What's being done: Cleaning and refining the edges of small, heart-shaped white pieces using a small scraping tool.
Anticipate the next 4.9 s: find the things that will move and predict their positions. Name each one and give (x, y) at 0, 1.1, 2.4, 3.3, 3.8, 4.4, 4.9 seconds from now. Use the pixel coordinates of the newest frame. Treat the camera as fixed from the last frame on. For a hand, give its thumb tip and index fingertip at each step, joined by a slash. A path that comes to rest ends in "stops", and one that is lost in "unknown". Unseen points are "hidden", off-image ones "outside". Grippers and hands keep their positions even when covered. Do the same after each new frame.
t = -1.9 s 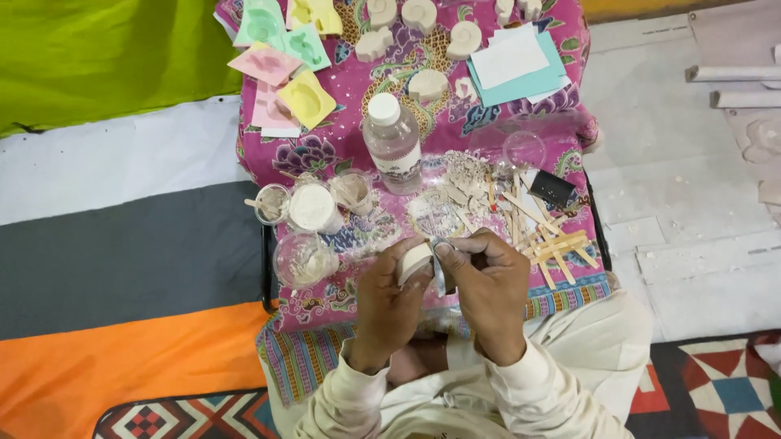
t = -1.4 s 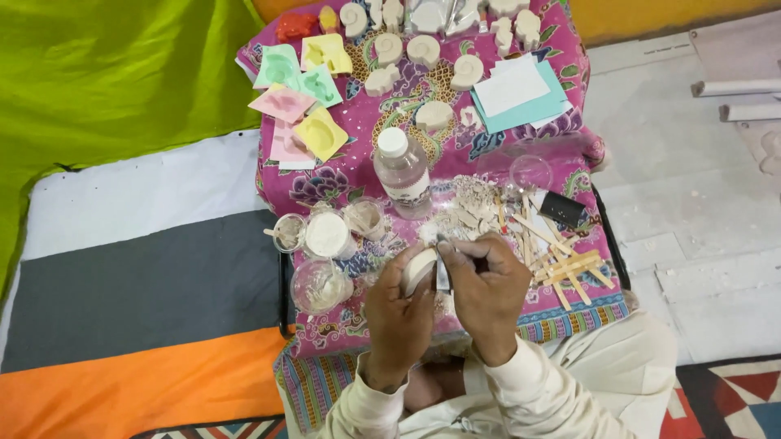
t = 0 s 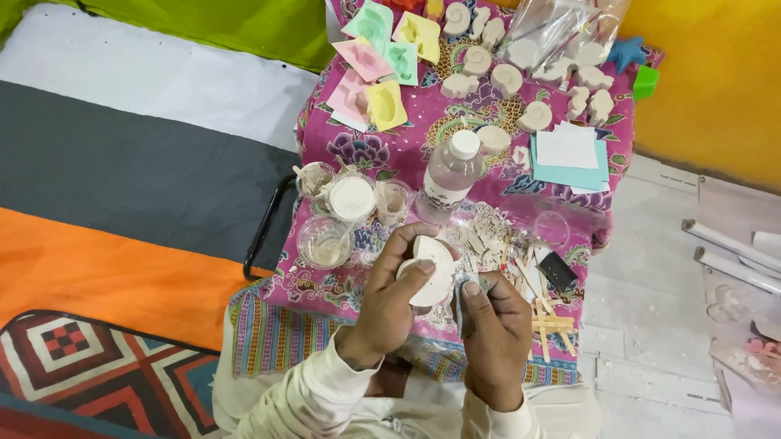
white shell-shaped plaster piece: (431, 270) (413, 263) (412, 262) (426, 242) (433, 250) (441, 262) (440, 264)
folded gray sandpaper: (465, 296) (450, 274) (440, 287) (467, 268) (467, 262) (465, 249) (468, 265)
left hand: (428, 269)/(437, 228) (373, 228)/(429, 226) (370, 225)/(432, 233) (430, 252)/(426, 209) (442, 265)/(439, 214) (448, 270)/(449, 233) (445, 271)/(446, 236)
right hand: (472, 286)/(461, 290) (447, 278)/(447, 289) (435, 293)/(443, 304) (465, 271)/(483, 247) (466, 266)/(482, 248) (463, 256)/(479, 251) (467, 270)/(482, 268)

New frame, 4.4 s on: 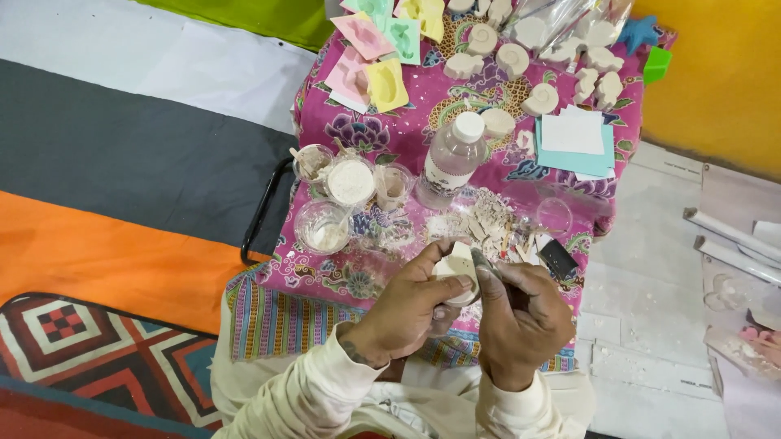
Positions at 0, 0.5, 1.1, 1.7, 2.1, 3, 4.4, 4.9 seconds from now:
folded gray sandpaper: (484, 265) (483, 281) (538, 266) (510, 283) (497, 285) (484, 274) (482, 283) (498, 289)
left hand: (463, 283)/(467, 245) (459, 283)/(463, 248) (449, 290)/(470, 249) (449, 282)/(466, 246) (463, 290)/(459, 235) (463, 291)/(464, 240) (458, 291)/(457, 237) (449, 292)/(468, 248)
right hand: (481, 271)/(499, 269) (481, 286)/(497, 287) (522, 283)/(543, 261) (515, 301)/(525, 282) (498, 302)/(510, 295) (490, 299)/(505, 296) (487, 303)/(497, 300) (501, 308)/(513, 299)

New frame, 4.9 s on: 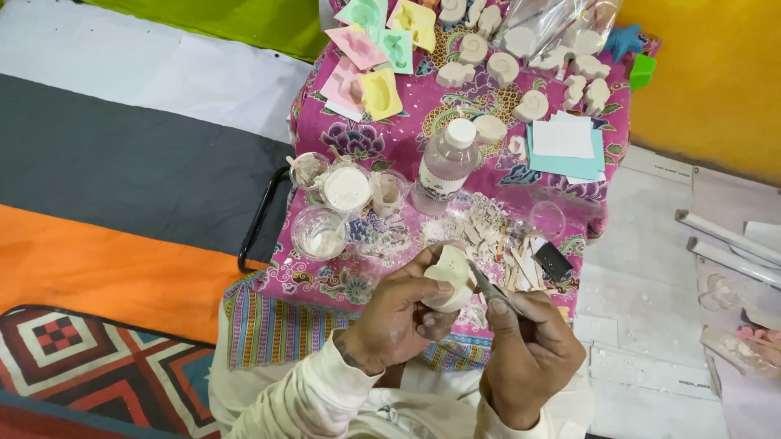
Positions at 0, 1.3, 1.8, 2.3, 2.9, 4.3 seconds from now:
folded gray sandpaper: (489, 288) (474, 281) (524, 273) (474, 284) (491, 280) (465, 283)
left hand: (441, 292)/(459, 248) (457, 297)/(452, 239) (446, 297)/(452, 242) (443, 294)/(458, 246) (438, 291)/(451, 244) (454, 291)/(437, 238)
right hand: (493, 306)/(505, 297) (478, 304)/(488, 296) (531, 289)/(545, 281) (478, 305)/(489, 293) (496, 300)/(507, 291) (484, 298)/(486, 294)

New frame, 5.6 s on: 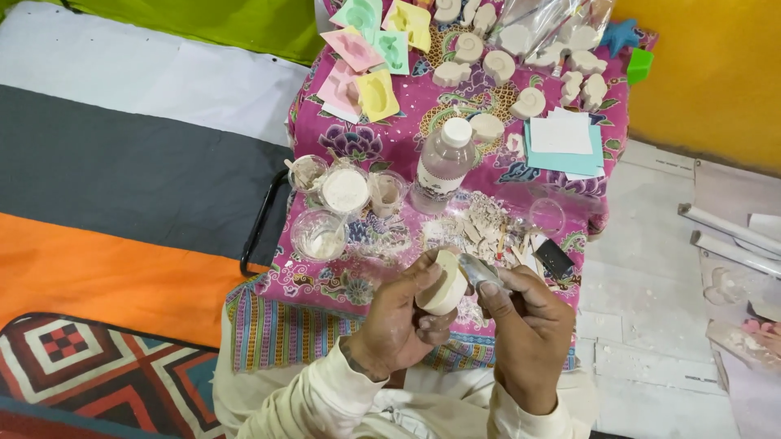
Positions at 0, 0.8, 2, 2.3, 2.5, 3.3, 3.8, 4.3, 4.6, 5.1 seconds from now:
folded gray sandpaper: (481, 274) (465, 294) (507, 267) (474, 278) (473, 283) (469, 274) (468, 283) (505, 250) (503, 275) (477, 284)
left hand: (435, 271)/(449, 251) (438, 286)/(452, 244) (439, 289)/(450, 250) (453, 301)/(444, 241) (454, 301)/(446, 243) (452, 318)/(444, 242) (452, 319)/(444, 245) (457, 321)/(447, 242) (445, 309)/(466, 259) (452, 314)/(456, 253)
right hand: (485, 291)/(489, 272) (469, 307)/(468, 301) (509, 285)/(519, 277) (479, 295)/(484, 288) (476, 299)/(481, 298) (483, 291)/(483, 293) (482, 298)/(483, 302) (511, 268)/(517, 266) (510, 289)/(512, 278) (485, 300)/(491, 299)

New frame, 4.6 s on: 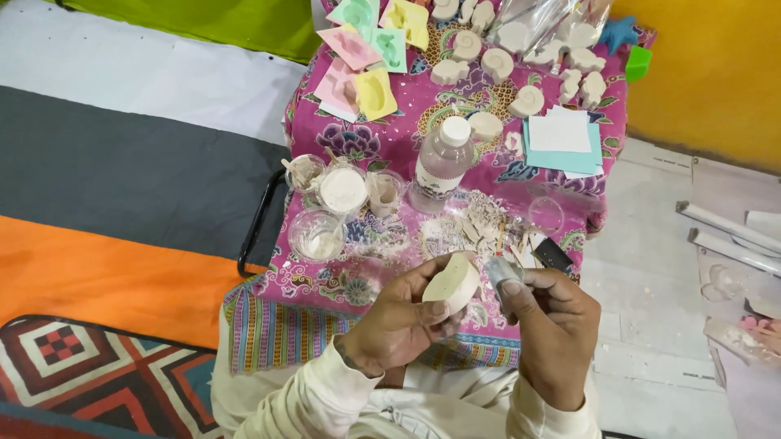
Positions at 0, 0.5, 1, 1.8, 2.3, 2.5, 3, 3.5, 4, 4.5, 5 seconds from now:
white shell-shaped plaster piece: (451, 284) (445, 282) (450, 282) (453, 315) (451, 310) (441, 302) (440, 305) (426, 301) (421, 291) (419, 278) (425, 278)
folded gray sandpaper: (503, 274) (476, 284) (506, 254) (524, 291) (486, 286) (468, 298) (489, 298) (458, 304) (433, 381) (455, 301) (451, 307)
left hand: (445, 309)/(465, 258) (452, 314)/(455, 253) (451, 316)/(457, 253) (429, 334)/(485, 291) (432, 330)/(471, 282) (435, 329)/(467, 270) (447, 345)/(457, 266) (439, 365)/(445, 269) (415, 346)/(435, 246) (389, 262)/(435, 234) (407, 275)/(437, 237)
right hand: (510, 288)/(511, 277) (485, 300)/(491, 299) (505, 258)/(514, 259) (529, 301)/(533, 287) (497, 298)/(497, 295) (477, 316)/(475, 316) (497, 304)/(493, 302) (478, 321)/(462, 297) (463, 392)/(448, 390) (460, 300)/(457, 294) (445, 308)/(443, 326)

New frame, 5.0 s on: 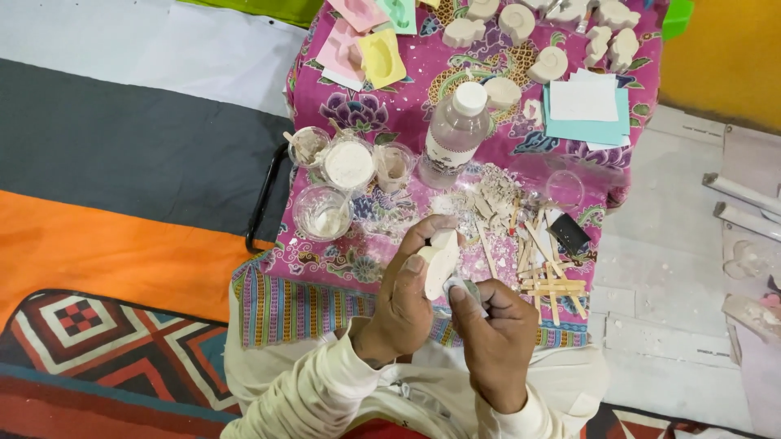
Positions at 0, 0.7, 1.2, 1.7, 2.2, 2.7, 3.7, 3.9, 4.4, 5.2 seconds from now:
white shell-shaped plaster piece: (438, 263) (443, 268) (450, 266) (449, 276) (445, 278) (443, 276) (440, 268) (438, 268) (441, 278) (452, 276)
folded gray sandpaper: (465, 291) (475, 287) (468, 303) (504, 275) (490, 271) (462, 298) (468, 348) (460, 342) (499, 331) (488, 279)
left hand: (418, 261)/(451, 220) (420, 264)/(458, 226) (423, 258)/(464, 225) (416, 252)/(470, 237) (413, 236)/(454, 255) (420, 252)/(451, 256) (424, 224)/(448, 271) (425, 227)/(449, 274) (435, 236)/(451, 281) (435, 236)/(463, 282)
right hand: (458, 293)/(456, 311) (463, 289)/(469, 306) (458, 305)/(466, 329) (496, 273)/(503, 304) (491, 278)/(501, 281) (462, 307)/(468, 319) (454, 358)/(459, 293) (431, 370)/(434, 296) (485, 355)/(461, 307) (496, 285)/(500, 243)

